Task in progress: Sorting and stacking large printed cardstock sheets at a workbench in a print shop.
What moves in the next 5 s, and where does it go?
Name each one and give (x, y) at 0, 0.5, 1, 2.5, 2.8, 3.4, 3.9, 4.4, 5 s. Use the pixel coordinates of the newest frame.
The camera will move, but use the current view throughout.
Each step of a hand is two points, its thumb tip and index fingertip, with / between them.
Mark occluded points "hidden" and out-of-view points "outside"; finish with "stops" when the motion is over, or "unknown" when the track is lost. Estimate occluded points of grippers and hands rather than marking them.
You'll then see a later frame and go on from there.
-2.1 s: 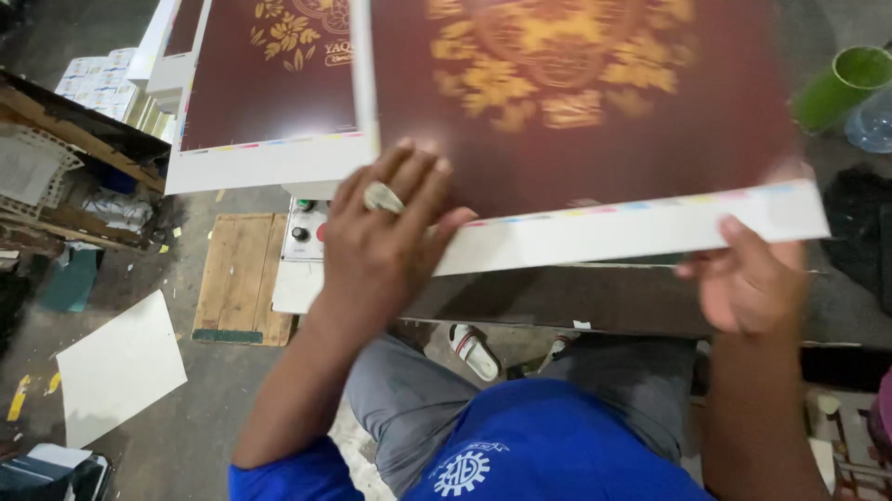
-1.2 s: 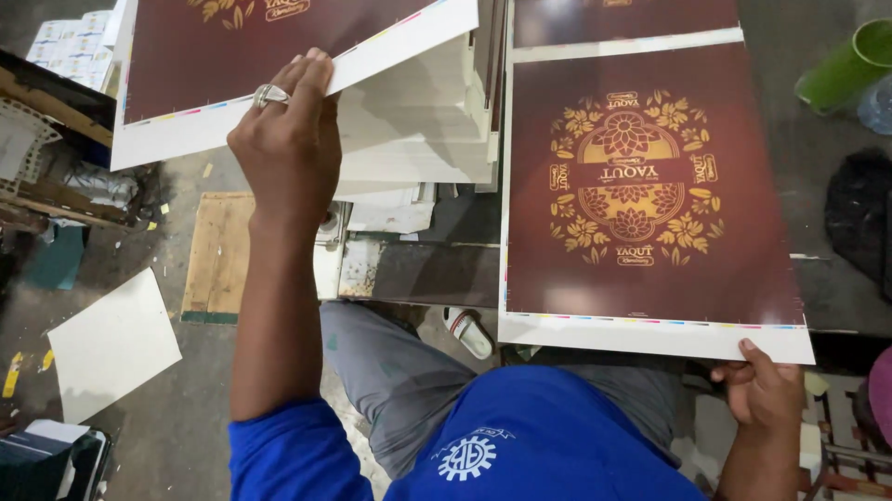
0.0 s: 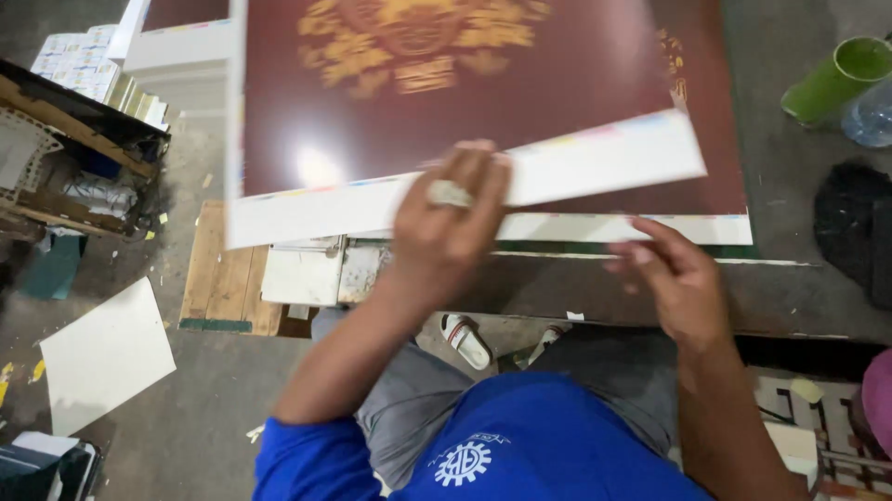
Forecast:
maroon and gold printed sheet: (439, 63) (613, 100) (691, 148) (632, 143) (633, 105) outside stops
maroon and gold printed sheet: (181, 21) (181, 21) (181, 21) (181, 21) (181, 21) outside (569, 11) (662, 168) (644, 159)
left hand: (487, 189)/(498, 155) (368, 207)/(339, 184) (304, 202)/(279, 210) (332, 118)/(253, 67) (401, 103)/(340, 15) (438, 60)/(437, 54) (548, 194)/(535, 121) (401, 77)/(361, 14) (385, 65)/(358, 15)
right hand: (647, 247)/(644, 220) (748, 255)/(740, 261) (793, 340)/(798, 325) (696, 286)/(696, 274) (688, 226)/(684, 219) (615, 225)/(609, 197) (686, 209)/(686, 183) (766, 351)/(776, 342) (735, 300)/(744, 292)

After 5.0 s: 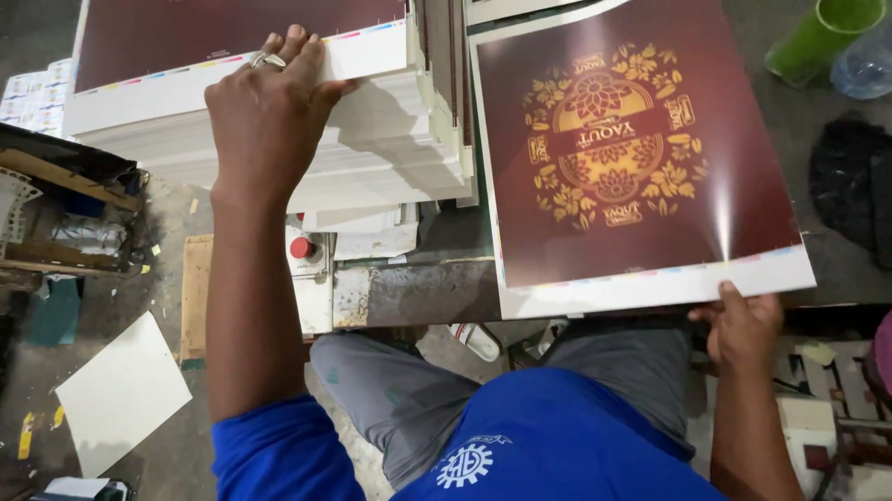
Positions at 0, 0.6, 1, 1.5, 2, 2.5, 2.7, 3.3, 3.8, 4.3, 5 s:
maroon and gold printed sheet: (617, 150) (589, 91) (575, 51) outside outside outside outside hidden hidden hidden hidden
maroon and gold printed sheet: (244, 28) (212, 15) (209, 2) outside (503, 40) (623, 136) (605, 157) (572, 75) (571, 35) stops
maroon and gold printed sheet: hidden hidden hidden outside outside outside (222, 37) (200, 49) (294, 73) (303, 48) (603, 120)
left hand: (345, 88)/(311, 43) (329, 98)/(300, 57) (320, 103)/(303, 72) (471, 167)/(463, 127) (421, 178)/(392, 118) (333, 91)/(299, 56) (315, 81)/(301, 60) (281, 89)/(278, 68) (501, 196)/(497, 155) (499, 234)/(474, 173) (360, 122)/(291, 54)
right hand: (726, 280)/(733, 271) (682, 207)/(689, 190) (661, 161)/(651, 157) (572, 205)/(561, 176) (694, 219)/(698, 193) (748, 301)/(754, 285) (728, 293)/(733, 277) (687, 193)/(678, 185) (574, 214)/(564, 167) (578, 199)/(535, 174) (718, 289)/(723, 280)

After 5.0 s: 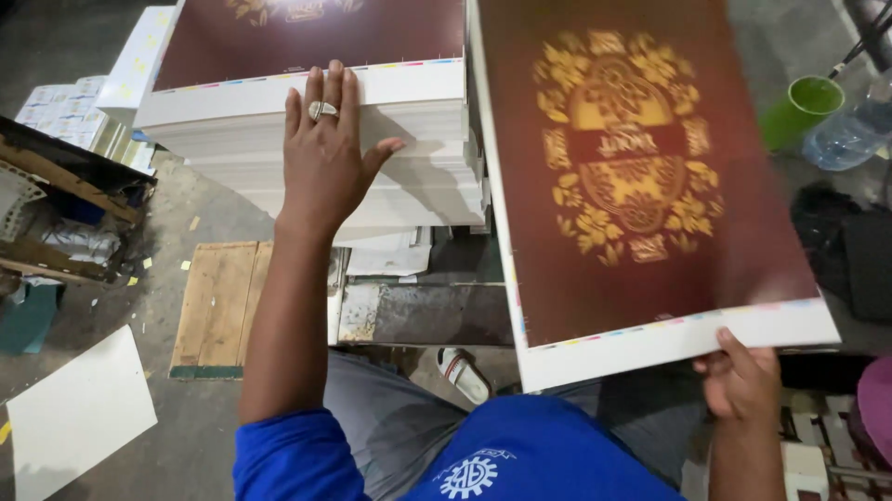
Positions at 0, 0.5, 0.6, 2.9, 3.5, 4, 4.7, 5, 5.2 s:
maroon and gold printed sheet: (627, 160) (610, 162) (610, 158) hidden outside hidden hidden hidden hidden
maroon and gold printed sheet: (309, 28) (306, 51) (302, 51) (823, 144) (621, 120) (615, 69) (615, 69) hidden hidden
maroon and gold printed sheet: hidden hidden hidden outside outside outside (554, 11) (622, 108) (649, 157)
left hand: (399, 141)/(346, 74) (364, 106)/(350, 85) (363, 106)/(349, 85) (710, 109)/(754, 61) (411, 78)/(389, 45) (364, 84)/(367, 63) (591, 245)/(588, 191) (422, 126)/(393, 68) (415, 120)/(365, 53)
right hand: (721, 331)/(725, 322) (688, 287)/(691, 279) (685, 279)/(687, 271) (839, 340)/(806, 340) (701, 239)/(708, 225) (679, 194)/(680, 187) (674, 206)/(670, 185) (725, 279)/(728, 272) (740, 308)/(749, 297)

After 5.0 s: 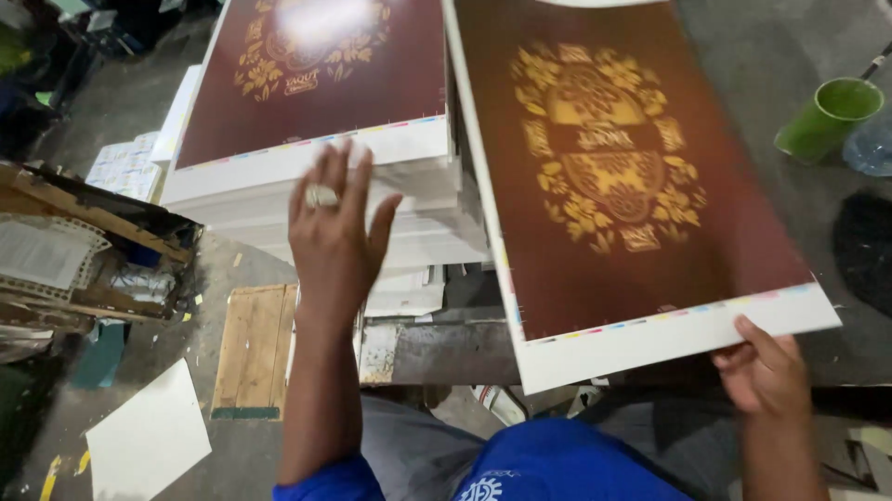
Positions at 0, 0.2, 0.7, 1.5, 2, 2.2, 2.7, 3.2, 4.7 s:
maroon and gold printed sheet: (613, 150) (648, 194) (617, 188) (677, 115) (677, 115) (677, 115) (677, 115) (677, 115) hidden
maroon and gold printed sheet: (318, 49) (318, 49) (303, 94) (449, 128) (551, 141) (610, 166) (640, 223) (612, 187) hidden
maroon and gold printed sheet: hidden hidden hidden (294, 117) (294, 117) (294, 117) (299, 105) (339, 153) (649, 193)
left hand: (400, 203)/(366, 155) (398, 191)/(344, 137) (356, 164)/(346, 146) (561, 286)/(544, 249) (449, 247)/(422, 202) (395, 199)/(353, 147) (335, 136)/(327, 128) (401, 212)/(389, 192) (400, 198)/(344, 138)
right hand: (740, 320)/(744, 312) (762, 349)/(771, 335) (717, 308)/(719, 296) (616, 299)/(605, 259) (701, 289)/(709, 271) (745, 327)/(749, 321) (759, 370)/(768, 359) (713, 306)/(715, 296) (768, 365)/(774, 357)

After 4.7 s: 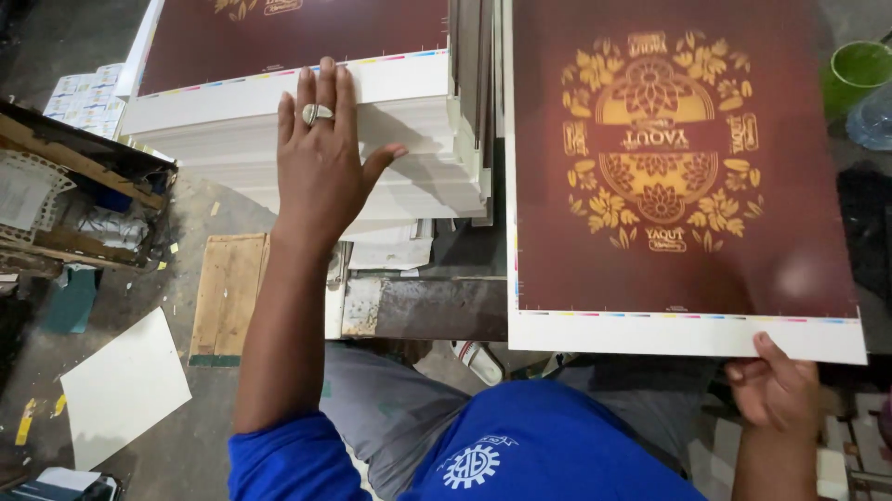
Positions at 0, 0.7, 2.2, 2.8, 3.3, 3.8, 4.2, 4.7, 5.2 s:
maroon and gold printed sheet: (662, 153) (638, 189) hidden (601, 13) (601, 13) hidden hidden hidden hidden
maroon and gold printed sheet: (293, 31) (323, 45) (518, 79) (642, 174) (639, 186) (615, 138) (657, 98) hidden hidden
maroon and gold printed sheet: hidden (184, 36) (184, 36) (282, 19) (321, 39) (313, 68) (376, 97) (450, 126) (710, 190)
small black control knob: (288, 252) (288, 252) (288, 252) (288, 252) (288, 252) (288, 252) (288, 252) (288, 252) (320, 217)
left hand: (397, 145)/(337, 72) (388, 123)/(372, 107) (427, 194)/(389, 134) (359, 96)/(332, 59) (388, 132)/(363, 106) (394, 160)/(371, 136) (496, 230)/(470, 199) (410, 286)/(375, 252) (306, 198)/(289, 202)
right hand: (760, 334)/(767, 327) (736, 341)/(738, 334) (696, 258)/(697, 237) (765, 340)/(774, 332) (751, 345)/(757, 336) (726, 272)/(720, 262) (647, 269)/(641, 242) (668, 248)/(677, 212) (889, 355)/(853, 376)

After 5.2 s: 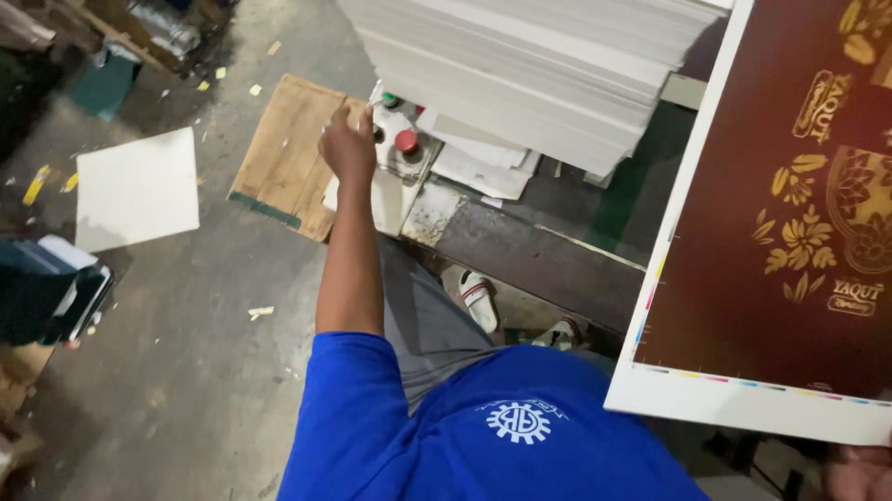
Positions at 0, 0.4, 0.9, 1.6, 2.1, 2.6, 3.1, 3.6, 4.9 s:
maroon and gold printed sheet: (815, 209) (799, 177) (772, 171) (761, 67) outside outside outside outside hidden
maroon and gold printed sheet: outside outside outside outside outside outside (757, 75) (744, 156) outside
small black control knob: (374, 134) (343, 150) (338, 150) (349, 152) (371, 157) stops
left hand: (364, 109)/(344, 108) (356, 145)/(331, 148) (347, 146)/(327, 146) (488, 52)/outside outside (681, 228)/(708, 159) (522, 41)/outside (499, 0)/outside (717, 224)/(759, 158)
right hand: outside/(870, 429) (857, 412)/(857, 409) (813, 372)/(828, 369) (786, 237)/(787, 224) (731, 256)/(726, 231) (736, 191)/(724, 160) (807, 314)/(814, 292) (775, 338)/(791, 324) (764, 188)/(745, 148)

